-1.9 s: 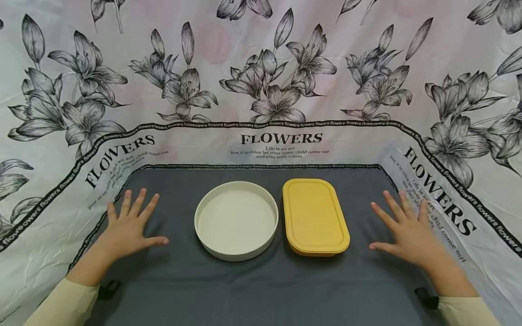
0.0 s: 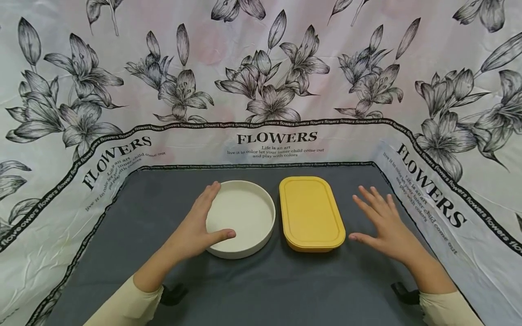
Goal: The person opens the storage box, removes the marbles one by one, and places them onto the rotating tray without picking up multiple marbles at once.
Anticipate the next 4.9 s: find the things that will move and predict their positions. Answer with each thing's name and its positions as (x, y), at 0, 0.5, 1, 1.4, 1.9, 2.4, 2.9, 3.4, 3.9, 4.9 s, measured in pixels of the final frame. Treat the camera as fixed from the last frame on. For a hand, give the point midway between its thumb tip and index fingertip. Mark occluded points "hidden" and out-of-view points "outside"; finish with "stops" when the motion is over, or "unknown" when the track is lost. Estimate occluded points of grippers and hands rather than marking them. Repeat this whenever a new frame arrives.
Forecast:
yellow box lid: (312, 212) (312, 212) (312, 212) (312, 212) (312, 212) (312, 212) (309, 211) (311, 212) (309, 205) (317, 192)
left hand: (233, 207) (263, 217) (286, 227) (300, 233) (296, 234) (296, 230) stops
right hand: (355, 217) (348, 219) (343, 221) (335, 223) (323, 230) (314, 238) (314, 241) (314, 242) (322, 227) (344, 211)

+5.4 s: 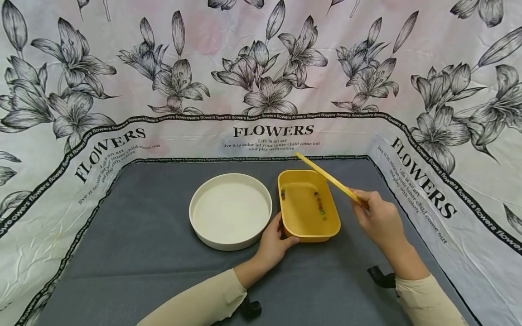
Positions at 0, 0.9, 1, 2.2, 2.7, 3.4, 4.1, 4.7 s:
yellow box lid: (330, 179) (368, 176) (371, 179) (368, 203) (366, 205) stops
right hand: (356, 196) (397, 188) (399, 190) (396, 216) (386, 221) (396, 229) (398, 219) (383, 205)

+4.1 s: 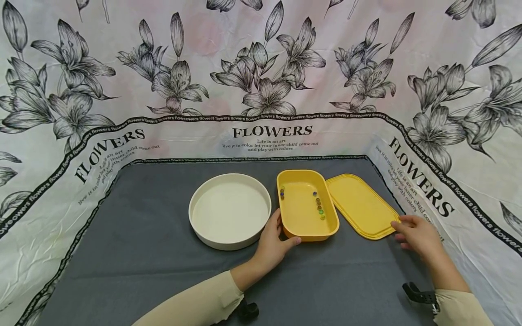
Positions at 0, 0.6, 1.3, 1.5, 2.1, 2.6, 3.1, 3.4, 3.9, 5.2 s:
left hand: (294, 220) (292, 215) (268, 209) (262, 211) (235, 209) (214, 209) (207, 210) (206, 212) (204, 215) (204, 217)
right hand: (396, 218) (382, 204) (356, 191) (347, 188) (322, 187) (306, 189) (295, 191) (291, 192) (289, 195) (288, 196)

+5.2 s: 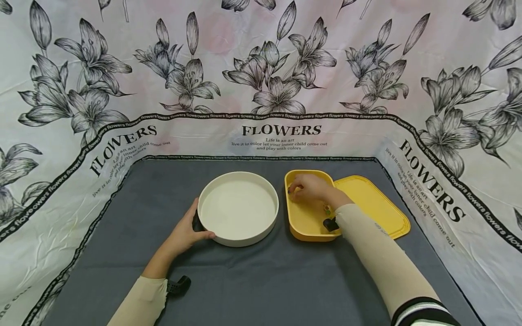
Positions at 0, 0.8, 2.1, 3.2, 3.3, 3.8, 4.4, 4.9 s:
brownish glass marble: (290, 191) (278, 179) (231, 181) (217, 230) stops
right hand: (295, 195) (281, 179) (241, 180) (240, 181) (243, 178) (265, 171) (288, 175) (295, 182)

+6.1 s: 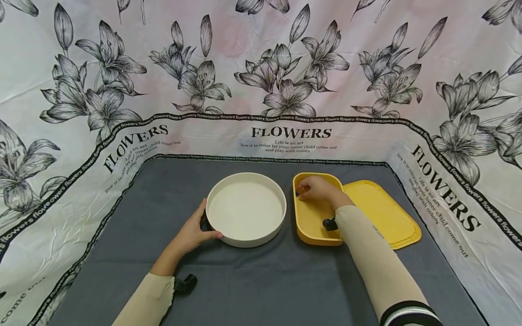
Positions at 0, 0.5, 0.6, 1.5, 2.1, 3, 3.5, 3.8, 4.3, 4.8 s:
blue glass marble: (298, 195) (298, 195) (298, 193) (298, 183) (291, 181) (273, 180) (259, 181) (249, 182) (240, 186) (238, 192)
right hand: (301, 195) (300, 195) (301, 194) (301, 184) (293, 182) (277, 179) (265, 180) (256, 180) (249, 185) (247, 189)

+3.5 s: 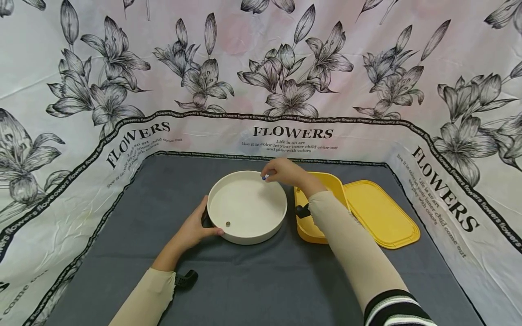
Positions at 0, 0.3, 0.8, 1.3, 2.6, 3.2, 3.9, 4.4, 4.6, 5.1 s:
blue glass marble: (263, 178) (253, 179) (245, 182) (243, 189) (245, 198) stops
right hand: (267, 179) (258, 179) (251, 184) (249, 188) (283, 176) (299, 180) (303, 186) (302, 191) stops

